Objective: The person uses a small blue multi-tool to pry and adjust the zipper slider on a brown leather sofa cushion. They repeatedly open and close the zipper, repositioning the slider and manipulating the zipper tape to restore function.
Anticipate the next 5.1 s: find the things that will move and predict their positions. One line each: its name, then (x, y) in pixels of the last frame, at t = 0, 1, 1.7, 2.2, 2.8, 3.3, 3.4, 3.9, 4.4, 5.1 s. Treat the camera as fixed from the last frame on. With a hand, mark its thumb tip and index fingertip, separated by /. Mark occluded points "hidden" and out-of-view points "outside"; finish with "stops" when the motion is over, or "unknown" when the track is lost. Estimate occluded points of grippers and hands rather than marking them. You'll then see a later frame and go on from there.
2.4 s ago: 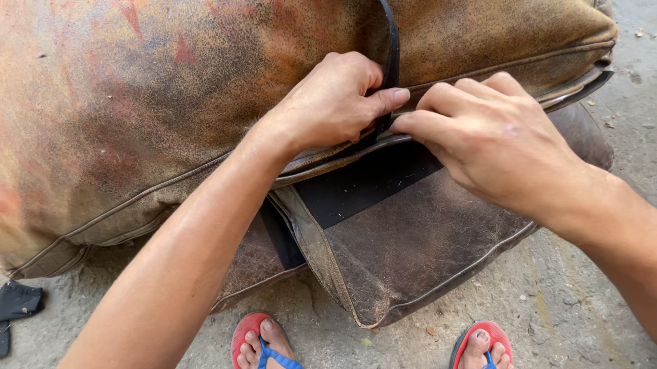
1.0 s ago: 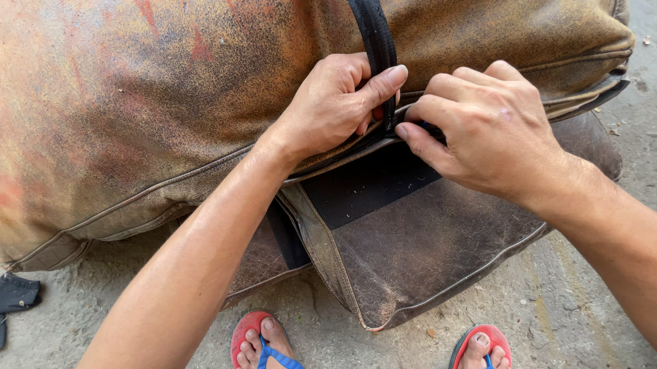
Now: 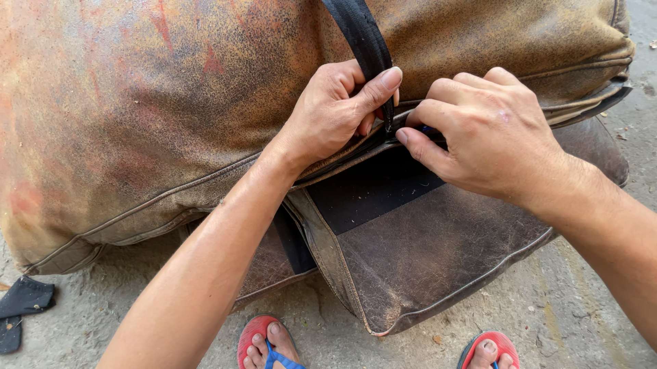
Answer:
blue thread snips: (429, 131) (414, 134) (423, 131) (419, 132) (418, 134) (416, 136) (416, 136) hidden hidden (409, 140)
black zipper strip: (368, 43) (363, 42) (363, 40) (362, 38) (361, 39) (360, 39) (359, 39) (362, 40) (360, 41) (352, 38)
left hand: (397, 74)/(388, 107) (391, 71)/(389, 102) (394, 69)/(391, 99) (391, 66)/(391, 96) (388, 61)/(390, 96) (387, 61)/(389, 95) (387, 60)/(389, 95) (388, 62)/(389, 93) (384, 62)/(386, 94) (373, 54)/(379, 89)
right hand: (403, 139)/(422, 126) (392, 139)/(415, 132) (398, 136)/(421, 128) (397, 136)/(420, 130) (392, 140)/(419, 133) (389, 140)/(415, 134) (392, 140)/(414, 131) (383, 146)/(411, 141) (380, 146)/(407, 138) (383, 144)/(403, 135)

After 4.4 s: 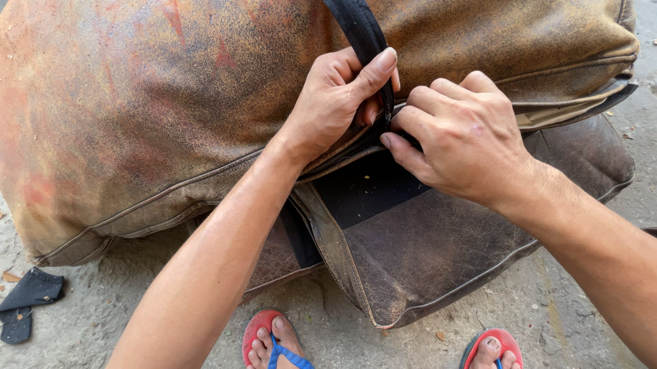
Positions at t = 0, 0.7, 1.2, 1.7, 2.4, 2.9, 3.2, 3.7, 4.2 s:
blue thread snips: hidden (414, 135) (409, 133) hidden hidden (462, 134) (473, 134) (433, 164) (437, 154)
black zipper strip: (365, 37) (357, 34) (356, 32) (335, 18) outside (331, 10) (343, 10) (365, 31) (365, 31)
large worn tan leather cushion: (249, 90) (249, 90) (249, 90) (247, 72) (280, 46) (289, 53) (291, 37) stops
left hand: (390, 57)/(391, 89) (378, 49)/(384, 84) (379, 48)/(386, 83) (369, 39)/(381, 77) outside/(485, 9) outside outside/(324, 41) (418, 148)/(416, 140) (423, 145)/(416, 155)
right hand: (385, 141)/(412, 133) (388, 139)/(408, 130) (385, 140)/(405, 128) (384, 174)/(409, 137) (488, 101)/(493, 75) (453, 133)/(444, 131) (476, 123)/(458, 125) (435, 163)/(423, 158) (425, 180)/(438, 148)

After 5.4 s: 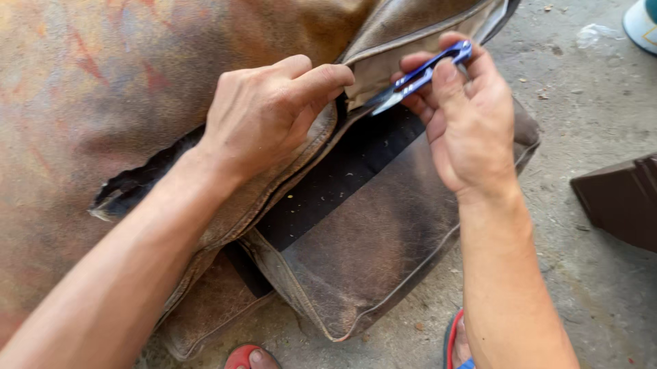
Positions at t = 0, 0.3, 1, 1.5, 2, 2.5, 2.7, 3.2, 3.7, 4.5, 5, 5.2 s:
blue thread snips: (423, 77) (403, 79) (392, 88) (393, 90) (393, 88) (392, 87) (391, 87) (390, 90) (439, 107) (496, 120) (432, 123) (506, 101)
black zipper strip: (169, 162) (189, 174) (195, 176) (195, 176) (195, 176) (196, 176) (196, 175) (198, 175) (208, 186) (419, 163) (402, 211) (445, 172)
large worn tan leather cushion: (180, 108) (182, 122) stops
left hand: (328, 87)/(345, 78) (328, 96)/(337, 83) (313, 108)/(337, 93) (314, 110)/(337, 93) unknown
right hand: (445, 59)/(445, 37) (423, 66)/(430, 39) (401, 76)/(410, 51) (401, 77)/(409, 54) (399, 73)/(404, 47) (399, 72)/(398, 48) (401, 72)/(402, 47) (395, 74)/(400, 44) (468, 96)/(472, 79) (505, 95)/(486, 87) (410, 119)/(419, 107) (479, 90)/(456, 101)

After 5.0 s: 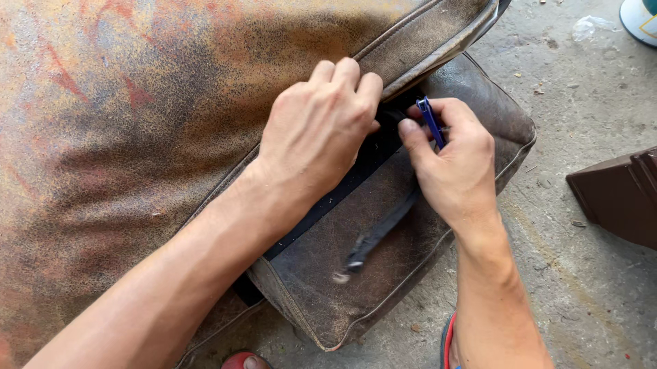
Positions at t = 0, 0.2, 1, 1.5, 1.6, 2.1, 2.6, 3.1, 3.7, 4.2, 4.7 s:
blue thread snips: (430, 123) (506, 102) (337, 69) (324, 75) (347, 87) (396, 97) (405, 89) (371, 74) (326, 106) (357, 128) (387, 148)
black zipper strip: (398, 213) (442, 174) (440, 191) (350, 216) (367, 221) (377, 222) (350, 218) (366, 196) (411, 201) (411, 194) (379, 185)
large worn tan leather cushion: (169, 118) (175, 117) (264, 23) (264, 23) (264, 23) (264, 23) (264, 23) (166, 114) (273, 9) (253, 11) (165, 143)
left hand: (371, 117)/(359, 94) (372, 114)/(356, 91) (380, 81)/(384, 87) (338, 141)/(348, 151) (337, 146)/(347, 148) (365, 145)/(373, 149) (369, 161)/(373, 158) (380, 154)/(375, 145) (349, 156)/(334, 145) (307, 108)/(296, 102) (338, 139)/(350, 164)
right hand: (407, 119)/(418, 107) (479, 90)/(456, 101) (343, 103)/(346, 78) (320, 99)/(300, 125) (337, 98)/(320, 124) (386, 104)/(371, 124) (397, 123)/(386, 133) (351, 89)/(374, 96) (338, 119)/(338, 103) (351, 142)/(349, 138) (369, 156)/(368, 157)

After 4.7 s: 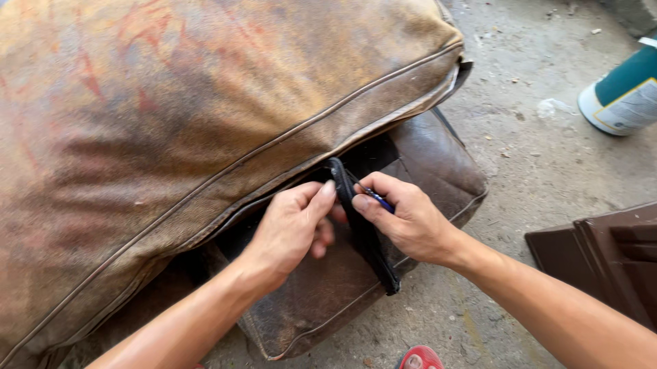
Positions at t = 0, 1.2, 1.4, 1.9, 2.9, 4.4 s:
blue thread snips: (374, 197) (381, 169) (377, 169) hidden hidden (373, 173)
black zipper strip: (362, 228) (363, 239) (363, 239) (361, 235) (357, 237) (350, 245)
left hand: (332, 184)/(340, 207) (332, 175)/(338, 181) (331, 174)/(337, 179) (336, 172)/(340, 180) (334, 176)/(339, 184) (330, 189)/(335, 192)
right hand: (357, 202)/(357, 202) (354, 171)/(355, 160) (348, 170)/(352, 167) (352, 163)/(359, 168) (348, 165)/(355, 171) (347, 172)/(349, 169)

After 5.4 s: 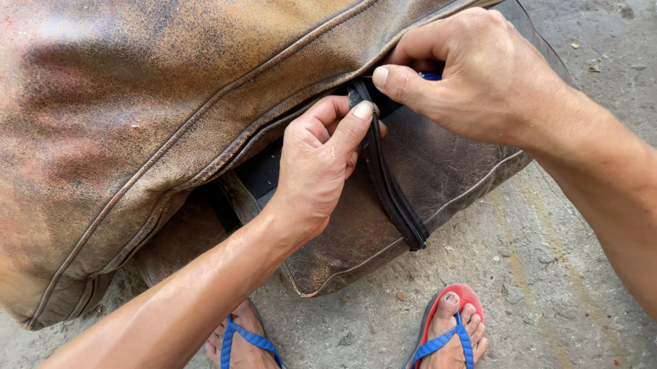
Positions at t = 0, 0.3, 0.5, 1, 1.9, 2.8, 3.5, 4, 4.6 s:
blue thread snips: (421, 76) (424, 75) (424, 77) (417, 77) (401, 87) (393, 94) (390, 94) (390, 95) (353, 99)
black zipper strip: (382, 174) (382, 174) (383, 174) (382, 174) (374, 180) (369, 185) (369, 184) (370, 184) (342, 197)
left hand: (364, 107)/(372, 118) (368, 113)/(376, 123) (370, 115)/(378, 125) (372, 120)/(381, 135) (368, 142)/(374, 154) (365, 158)/(374, 173) (370, 165)/(376, 177) (372, 165)/(378, 178) (331, 162)/(341, 175)
right hand: (385, 77)/(391, 70) (386, 76)/(396, 72) (387, 80)/(394, 73) (380, 81)/(391, 72) (370, 89)/(385, 82) (361, 99)/(376, 90) (358, 100)/(373, 91) (357, 101)/(372, 93) (317, 108)/(338, 92)

